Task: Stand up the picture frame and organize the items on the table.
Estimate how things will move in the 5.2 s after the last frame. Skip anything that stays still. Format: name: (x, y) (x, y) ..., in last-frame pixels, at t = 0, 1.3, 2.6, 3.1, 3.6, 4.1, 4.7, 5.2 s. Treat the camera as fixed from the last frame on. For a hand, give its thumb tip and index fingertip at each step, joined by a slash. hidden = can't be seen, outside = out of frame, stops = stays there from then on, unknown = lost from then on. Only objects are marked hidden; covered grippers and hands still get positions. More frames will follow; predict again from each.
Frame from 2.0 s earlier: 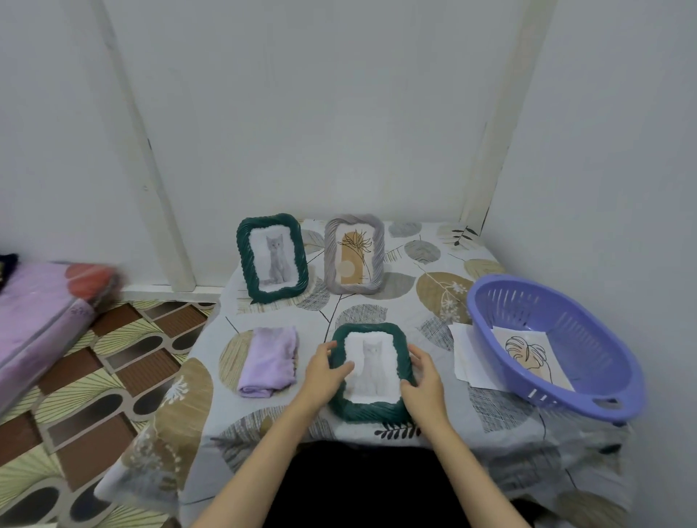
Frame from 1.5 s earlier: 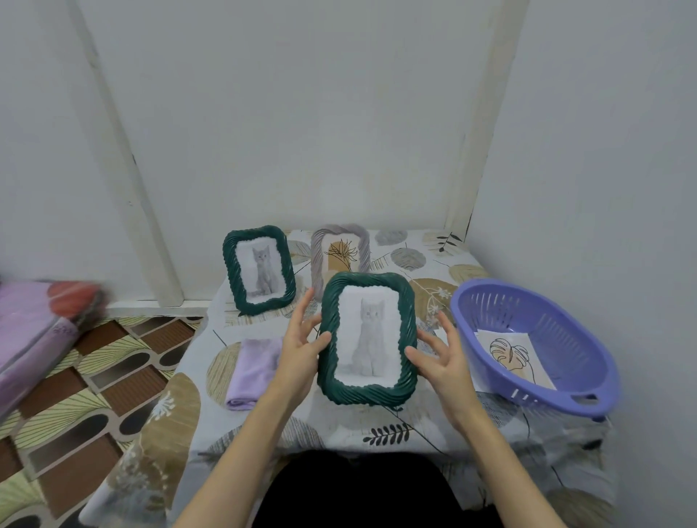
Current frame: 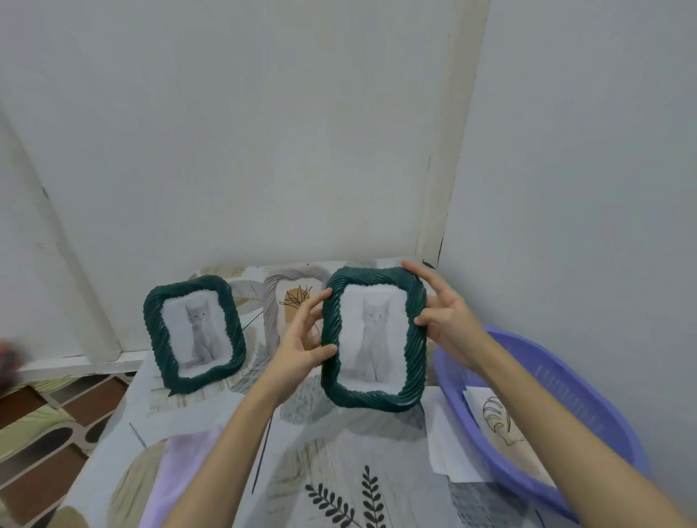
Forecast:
green picture frame with cat photo: (374, 339) (401, 317) stops
purple plastic basket: (541, 419) (541, 419) (532, 415) (574, 391) (537, 421) (627, 474) stops
stack of white paper prints: (449, 438) (449, 438) (451, 434) (467, 427) (392, 379) (473, 360) (516, 384) (500, 428)
left hand: (337, 350)/(334, 292) (370, 318)/(380, 280) (465, 436)/(419, 394) (452, 433)/(427, 379) (391, 394)/(366, 346) (480, 379)/(463, 333) (502, 389)/(469, 330) (480, 432)/(472, 411)
right hand: (418, 323)/(399, 268) (434, 311)/(427, 281) (601, 429)/(582, 389) (651, 429)/(643, 388) (601, 430)/(587, 390) (540, 368)/(535, 336) (539, 399)/(556, 353) (528, 438)/(520, 410)

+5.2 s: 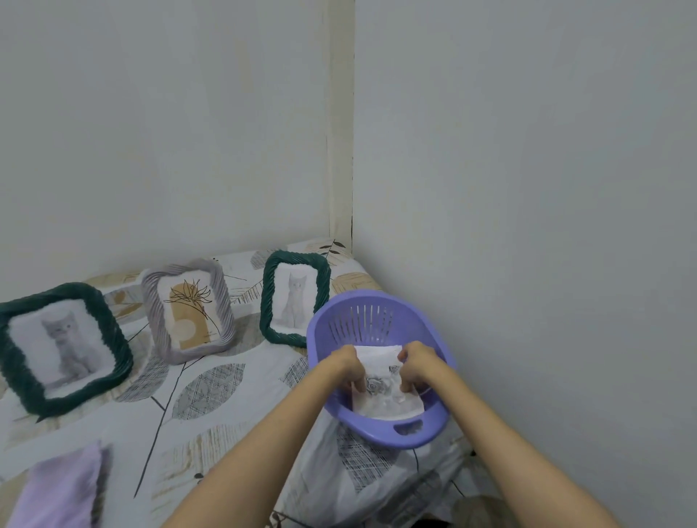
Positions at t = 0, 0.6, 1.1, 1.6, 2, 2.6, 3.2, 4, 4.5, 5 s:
lavender towel: (57, 491) (57, 491) (57, 491) (102, 489) (99, 496) (81, 507) (56, 509) (56, 513) (59, 515) outside
left hand: (364, 390)/(360, 372) (326, 359)/(326, 334) (195, 408)/(203, 398) (28, 525)/outside outside/(15, 527) outside/(28, 485) outside outside outside outside
right hand: (405, 385)/(403, 363) (452, 352)/(438, 331) (315, 363)/(305, 352) (63, 510)/(76, 507) outside/(64, 524) (40, 480)/(24, 492) (112, 469)/(94, 453) (69, 476)/(62, 461) (45, 492)/(15, 499) outside

